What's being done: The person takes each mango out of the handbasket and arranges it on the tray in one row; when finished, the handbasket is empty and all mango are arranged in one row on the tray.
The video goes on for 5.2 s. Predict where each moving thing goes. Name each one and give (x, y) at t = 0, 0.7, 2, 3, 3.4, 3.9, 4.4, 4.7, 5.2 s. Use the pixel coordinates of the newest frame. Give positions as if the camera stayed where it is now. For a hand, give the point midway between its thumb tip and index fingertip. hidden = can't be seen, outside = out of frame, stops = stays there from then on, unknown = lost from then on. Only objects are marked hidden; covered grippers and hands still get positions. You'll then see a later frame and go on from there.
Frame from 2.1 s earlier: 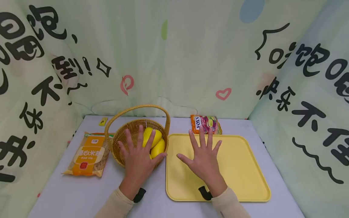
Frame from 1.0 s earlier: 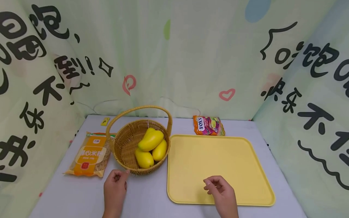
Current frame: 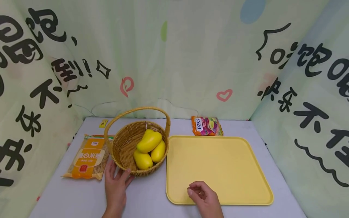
yellow mango: (149, 141) (149, 141) (147, 144) (147, 141) (153, 142) (166, 142) (179, 150) (184, 156) (185, 164)
right hand: (192, 186) (177, 155) (151, 145) (149, 140) (154, 140) (167, 140) (180, 148) (185, 153) (186, 162)

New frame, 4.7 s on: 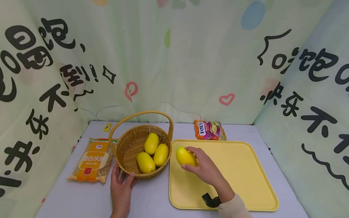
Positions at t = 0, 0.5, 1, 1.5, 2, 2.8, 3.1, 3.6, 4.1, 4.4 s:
yellow mango: (187, 159) (187, 167) (188, 174) (186, 173) (185, 173) (182, 175) (182, 174) (180, 171) stops
right hand: (187, 156) (189, 165) (190, 168) (188, 166) (188, 167) (188, 168) (190, 167) (190, 164) (177, 155) (166, 153)

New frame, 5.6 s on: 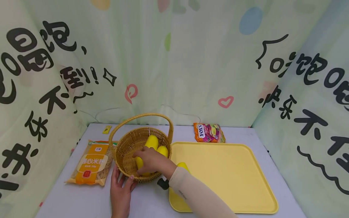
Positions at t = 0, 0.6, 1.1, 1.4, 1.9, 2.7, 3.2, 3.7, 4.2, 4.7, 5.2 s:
yellow mango: (142, 164) (142, 166) (142, 166) (142, 166) (145, 163) (152, 159) (164, 160) (177, 160) (189, 164) (199, 169) (206, 175)
right hand: (141, 164) (144, 167) (144, 167) (144, 166) (146, 162) (153, 157) (165, 157) (177, 157) (190, 161) (200, 165) (207, 170)

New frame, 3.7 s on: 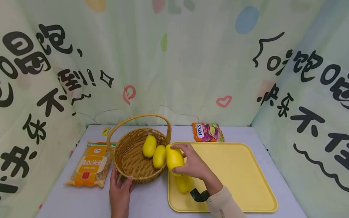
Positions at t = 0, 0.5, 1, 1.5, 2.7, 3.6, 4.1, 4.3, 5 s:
yellow mango: (175, 160) (188, 164) (198, 169) (206, 175) (201, 177) (198, 177) (198, 176) stops
right hand: (176, 157) (188, 160) (198, 165) (206, 169) (201, 173) (201, 173) (202, 174) (206, 174) (212, 173)

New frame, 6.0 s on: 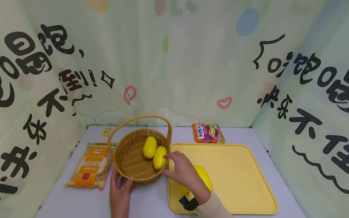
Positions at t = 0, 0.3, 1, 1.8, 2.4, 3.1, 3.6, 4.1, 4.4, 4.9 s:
yellow mango: (160, 157) (160, 157) (158, 163) (160, 164) (160, 164) (155, 160) (153, 160) (157, 162) (164, 163) (178, 167)
right hand: (168, 163) (160, 154) (157, 155) (159, 161) (158, 162) (156, 161) (155, 161) (160, 161) (168, 162) (181, 167)

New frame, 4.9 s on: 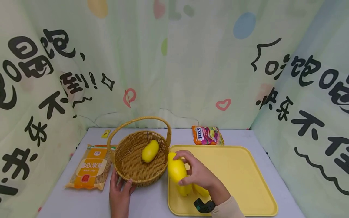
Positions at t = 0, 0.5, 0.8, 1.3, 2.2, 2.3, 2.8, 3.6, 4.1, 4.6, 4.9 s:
yellow mango: (177, 168) (186, 174) (191, 177) (204, 182) (220, 182) (219, 180) (219, 179) (217, 181) stops
right hand: (180, 168) (189, 174) (193, 177) (207, 183) (219, 182) (218, 181) (219, 181) (217, 183) (216, 183) (219, 176) (222, 176)

